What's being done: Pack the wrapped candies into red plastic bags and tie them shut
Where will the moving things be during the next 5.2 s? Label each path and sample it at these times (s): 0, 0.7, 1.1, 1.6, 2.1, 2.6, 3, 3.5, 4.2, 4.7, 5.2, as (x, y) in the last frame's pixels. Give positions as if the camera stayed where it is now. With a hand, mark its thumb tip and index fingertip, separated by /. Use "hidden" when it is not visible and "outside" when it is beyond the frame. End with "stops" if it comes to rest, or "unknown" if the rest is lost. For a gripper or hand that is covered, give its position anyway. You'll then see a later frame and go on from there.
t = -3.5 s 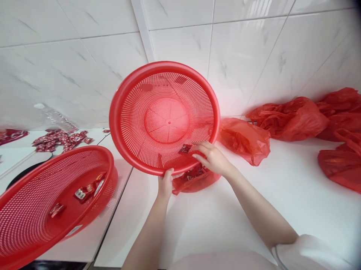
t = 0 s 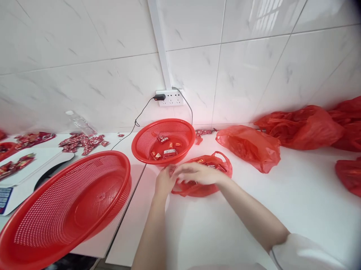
red plastic bag: (202, 178) (215, 173) (233, 159) (227, 182) (218, 197) (199, 198) (200, 196) (208, 210) (224, 192) (214, 184) (209, 168)
small red-orange wrapped candy: hidden hidden hidden (213, 142) (202, 146) (208, 148) hidden hidden hidden hidden hidden
left hand: (179, 167)/(178, 167) (167, 162)/(167, 166) (187, 146)/(173, 122) (202, 169)/(203, 167) (189, 180)/(196, 169) (192, 186)/(195, 180) (192, 174)/(194, 165) (184, 168)/(189, 153) (215, 163)/(213, 177) (200, 145)/(210, 152) (202, 147)/(207, 146)
right hand: (179, 178)/(173, 179) (232, 142)/(224, 144) (239, 150)/(242, 121) (223, 170)/(214, 163) (199, 154)/(199, 147) (206, 147)/(204, 145) (192, 144)/(191, 128) (219, 228)/(192, 219) (215, 162)/(207, 163) (214, 154)/(216, 157) (221, 167)/(221, 167)

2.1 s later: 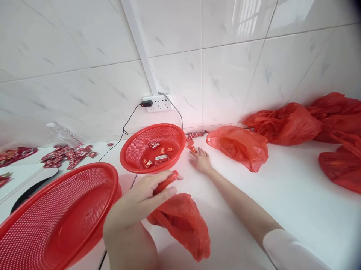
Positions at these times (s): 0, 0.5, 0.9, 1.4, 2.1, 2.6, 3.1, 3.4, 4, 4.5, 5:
red plastic bag: (182, 221) (176, 220) (175, 220) (182, 231) (197, 210) (191, 198) (188, 180) (191, 183) (190, 191) (209, 180) (206, 179)
left hand: (174, 191)/(181, 178) (178, 197)/(182, 189) (177, 184)/(181, 173) (169, 178)/(175, 161) (199, 171)/(199, 185) (184, 153)/(196, 159) (187, 154)/(194, 152) (185, 178)/(197, 171) (187, 162)/(192, 162) (176, 166)/(162, 173) (184, 171)/(176, 173)
right hand: (191, 159)/(191, 151) (197, 151)/(195, 149) (179, 151)/(178, 135) (205, 241)/(175, 235) (197, 171)/(190, 172) (199, 161)/(201, 164) (206, 174)/(206, 174) (192, 153)/(184, 150) (195, 150)/(194, 158) (238, 127)/(236, 151) (211, 145)/(214, 144)

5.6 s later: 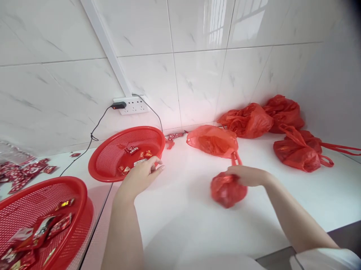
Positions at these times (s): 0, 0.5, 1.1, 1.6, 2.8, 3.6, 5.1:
red plastic bag: (228, 188) (279, 162) stops
red plastic bag: (213, 143) (217, 146) (219, 137) (168, 154) (172, 168) (186, 172) (194, 185)
left hand: (163, 167)/(161, 167) (164, 167)/(161, 169) (170, 165)/(169, 171) (158, 151)/(163, 147) (164, 161)/(168, 169) (187, 168)/(183, 159) (188, 200)/(184, 191)
right hand: (242, 181)/(233, 184) (232, 147)/(229, 151) (222, 126)/(224, 133) (203, 161)/(206, 166) (193, 159)/(190, 158) (191, 158)/(189, 145) unknown

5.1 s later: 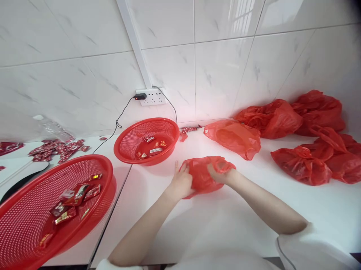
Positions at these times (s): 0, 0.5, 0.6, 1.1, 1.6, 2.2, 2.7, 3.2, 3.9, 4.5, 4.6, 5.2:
red plastic colander basket: (147, 141) (147, 141) (147, 141) (147, 141) (147, 141) (147, 141) (147, 142) (153, 130) (168, 129) (175, 130) (173, 129) (145, 127)
red plastic bag: (204, 175) (196, 182) (196, 180) (194, 179) (191, 176) (189, 180) (184, 181) (181, 176) stops
handful of small wrapped candies: hidden hidden hidden hidden hidden hidden hidden (162, 136) (178, 154) (188, 148) (190, 147) (192, 160)
left hand: (197, 189)/(194, 180) (197, 184)/(198, 170) (194, 190)/(195, 170) (192, 187)/(188, 169) (189, 182)/(187, 170) (180, 175)/(182, 175) (157, 157)/(164, 164) (159, 164)/(160, 160) (169, 167)/(169, 161) (172, 167)/(174, 162) (171, 167)/(172, 161) (160, 164)/(157, 156)

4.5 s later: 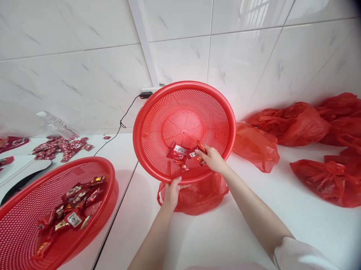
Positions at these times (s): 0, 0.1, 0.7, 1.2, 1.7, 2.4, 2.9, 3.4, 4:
red plastic colander basket: (184, 133) (182, 132) (152, 128) (161, 128) (168, 129) (167, 130) (172, 131) (188, 132) (168, 132)
handful of small wrapped candies: (198, 154) (200, 153) (202, 168) (199, 171) (204, 171) (208, 169) (212, 168) hidden hidden
small red and gold wrapped candy: hidden hidden (171, 165) (171, 165) (171, 165) (171, 165) (171, 165) (186, 165) (199, 165)
left hand: (180, 175)/(182, 169) (179, 175)/(179, 167) (166, 170)/(163, 161) (171, 171)/(169, 162) (172, 172)/(170, 163) (171, 172)/(170, 163) (172, 172)/(170, 164) (176, 176)/(176, 168) (170, 172)/(171, 165)
right hand: (195, 150)/(197, 154) (196, 150)/(198, 154) (193, 167)/(193, 171) (192, 167)/(194, 170) (192, 157)/(194, 166) (195, 155)/(195, 165) (204, 142)/(198, 158) (179, 175)/(173, 168) (193, 153)/(192, 156)

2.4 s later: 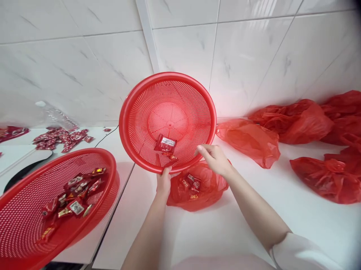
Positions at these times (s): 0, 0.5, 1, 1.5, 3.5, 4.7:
red plastic colander basket: (168, 123) (173, 124) (190, 125) (169, 125) hidden (181, 125)
small red and gold wrapped candy: (173, 157) (173, 157) (187, 158) (200, 158) hidden hidden
large red candy packet with label: (165, 144) (165, 144) (165, 144) (165, 144) (198, 147) (204, 150)
left hand: (171, 164)/(170, 156) (173, 165)/(170, 158) (177, 169)/(176, 161) (171, 165)/(172, 159) unknown
right hand: (196, 148)/(195, 158) (206, 135)/(199, 151) (180, 168)/(174, 161) (194, 147)/(193, 150) (202, 140)/(191, 143) (201, 146)/(204, 153)

